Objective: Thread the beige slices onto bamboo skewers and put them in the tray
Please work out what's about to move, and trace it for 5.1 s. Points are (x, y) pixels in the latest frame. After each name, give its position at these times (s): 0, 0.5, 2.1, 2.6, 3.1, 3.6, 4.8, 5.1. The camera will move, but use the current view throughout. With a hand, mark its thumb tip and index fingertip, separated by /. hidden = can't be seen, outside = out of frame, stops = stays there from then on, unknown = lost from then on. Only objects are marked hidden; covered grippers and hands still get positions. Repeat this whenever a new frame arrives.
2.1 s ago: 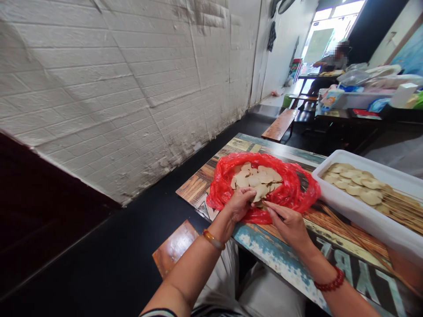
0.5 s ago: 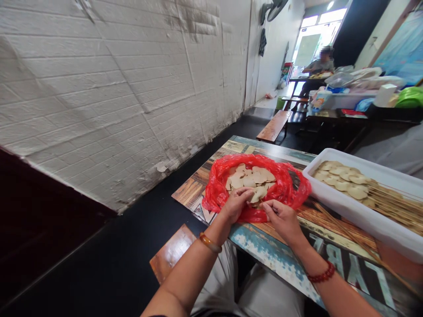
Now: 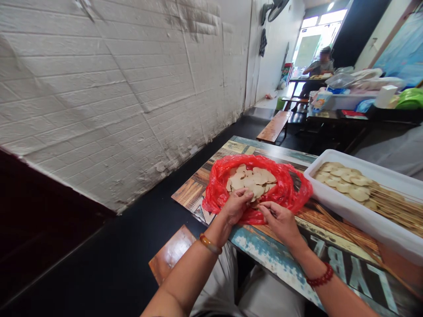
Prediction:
bamboo skewer: (263, 207) (263, 208) (264, 205) (258, 204) (263, 202) (271, 206) (281, 200) (279, 202)
beige slice: (256, 194) (251, 193) (259, 193) (256, 190) (258, 189) (264, 194) (268, 194) (268, 195)
left hand: (253, 193)/(255, 196) (249, 189)/(251, 189) (256, 194)/(256, 198) (255, 190)/(257, 191) (258, 190)/(259, 191) (263, 196)/(262, 196) (269, 193)/(262, 191) (270, 194)/(264, 194)
right hand: (261, 207)/(257, 209) (261, 209)/(257, 210) (260, 202)/(257, 209) (258, 203)/(253, 208) (263, 201)/(259, 206) (272, 203)/(263, 209) (281, 194)/(272, 201) (279, 195)/(271, 201)

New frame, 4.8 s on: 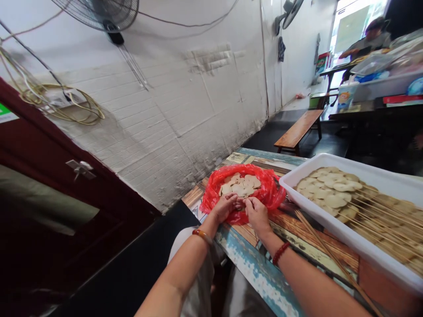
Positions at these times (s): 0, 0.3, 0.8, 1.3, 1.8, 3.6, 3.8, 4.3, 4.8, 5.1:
bamboo skewer: (249, 204) (248, 206) (249, 205) (251, 205) (246, 209) (255, 206) (254, 205) (255, 204) (261, 208) (259, 213)
beige slice: (241, 199) (241, 199) (242, 198) (243, 198) (241, 198) (251, 197) (251, 198) (252, 196) (258, 200) (256, 205)
left hand: (238, 198)/(238, 196) (240, 199)/(239, 199) (240, 200)/(241, 198) (239, 200)/(242, 198) (234, 196)/(238, 194) (237, 190)/(238, 190) (236, 186)/(234, 186) (242, 191)/(244, 186) (244, 187)/(247, 183) (242, 188)/(245, 182)
right hand: (246, 199)/(243, 204) (246, 199)/(243, 205) (248, 200)/(245, 206) (248, 202)/(247, 207) (242, 205)/(241, 211) (252, 203)/(251, 210) (252, 203)/(252, 210) (252, 203)/(252, 209) (259, 212)/(258, 215) (257, 215)/(257, 218)

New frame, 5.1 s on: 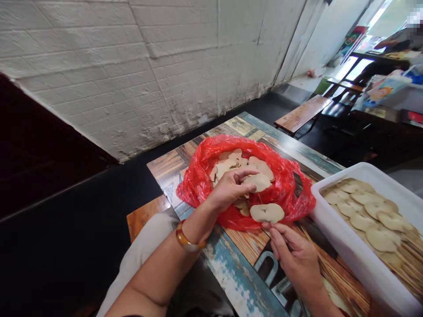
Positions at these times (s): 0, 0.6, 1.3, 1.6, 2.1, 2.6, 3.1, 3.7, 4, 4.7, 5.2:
beige slice: (258, 182) (256, 182) (258, 185) (257, 185) (258, 189) (260, 190) (262, 193) stops
left hand: (259, 189)/(259, 175) (259, 190)/(259, 173) (260, 193)/(262, 176) (260, 192)/(261, 176) (262, 194)/(262, 178) (259, 192)/(263, 180) (261, 196)/(264, 187) (260, 192)/(262, 186) (262, 191)/(261, 188) (261, 189)/(263, 188) (263, 198)/(260, 192)
right hand: (270, 233)/(262, 229) (272, 231)/(263, 222) (271, 229)/(263, 221) (271, 228)/(264, 223) (271, 228)/(266, 224) (272, 230)/(266, 223) (273, 231)/(267, 224) (271, 229)/(265, 222) (271, 229)/(265, 220) (272, 227)/(266, 224) (272, 227)/(265, 227)

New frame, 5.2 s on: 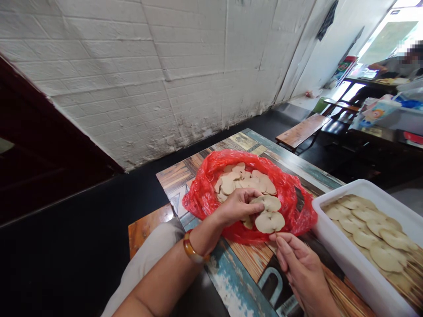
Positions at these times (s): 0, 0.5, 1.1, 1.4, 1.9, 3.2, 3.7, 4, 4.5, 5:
bamboo skewer: (275, 236) (273, 236) (263, 247) (261, 253) (262, 258) (274, 255) (270, 257) (272, 256) (267, 255) (272, 257)
beige slice: (270, 222) (267, 223) (256, 229) (255, 235) (256, 240) (267, 236) (262, 239) (267, 238) (262, 234) (269, 243)
beige slice: (269, 203) (265, 205) (251, 212) (250, 218) (251, 224) (256, 222) (257, 221) (263, 225) (259, 222) (266, 229)
left hand: (268, 209)/(265, 204) (267, 202)/(267, 204) (255, 215)/(248, 221) (252, 220)/(248, 222) (254, 227)/(247, 228) (258, 232)/(258, 219) (249, 215)/(254, 212) (263, 225)/(263, 218) (260, 219)/(258, 216) (267, 228)/(265, 224)
right hand: (276, 239)/(270, 239) (273, 243)/(267, 242) (267, 255)/(259, 251) (268, 262)/(258, 259) (269, 268)/(261, 267) (274, 259)/(267, 261) (273, 263)/(265, 263) (272, 261)/(262, 258) (270, 261)/(259, 262) (271, 262)/(264, 266)

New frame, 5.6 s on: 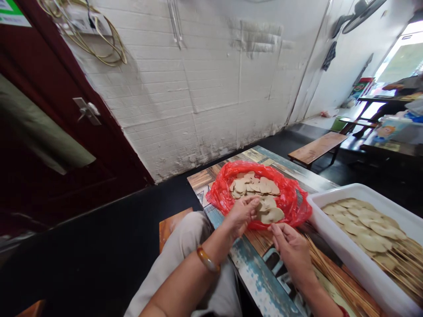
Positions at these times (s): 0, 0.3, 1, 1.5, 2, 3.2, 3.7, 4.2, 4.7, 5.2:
bamboo skewer: (274, 226) (280, 223) (280, 221) (281, 219) (281, 220) (274, 221) stops
beige slice: (272, 216) (280, 213) (278, 211) (279, 210) (280, 211) (274, 213) stops
beige slice: (267, 205) (275, 201) (274, 200) (276, 200) (276, 199) (268, 203) stops
beige slice: hidden hidden (254, 179) (262, 185) (264, 183) (262, 181) stops
left hand: (259, 200)/(260, 199) (247, 184)/(248, 184) (252, 185)/(256, 185) (256, 188)/(258, 189) (263, 182)/(260, 180) (260, 181)/(257, 180) (260, 181)/(258, 179) (261, 182)/(256, 179) (262, 183)/(256, 179) (264, 183)/(258, 179)
right hand: (272, 226)/(270, 236) (280, 222)/(275, 231) (278, 220)/(278, 234) (280, 219)/(280, 234) (280, 218)/(278, 229) (272, 220)/(270, 231) (272, 222)/(270, 231) (272, 221)/(269, 228) stops

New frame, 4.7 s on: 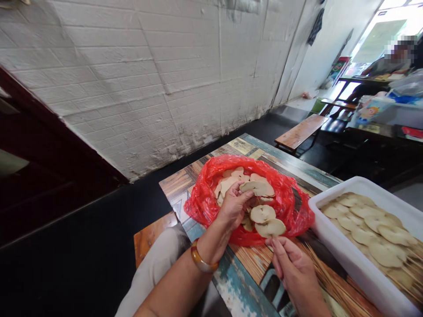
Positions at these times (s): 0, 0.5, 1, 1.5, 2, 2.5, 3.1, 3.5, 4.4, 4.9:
left hand: (255, 192)/(247, 184) (259, 193)/(250, 185) (261, 194)/(251, 185) (261, 194)/(252, 185) (263, 196)/(255, 186) (262, 196)/(255, 186) (252, 187)/(253, 188) (254, 190)/(254, 191) (254, 191)/(254, 193) (255, 194)/(253, 195)

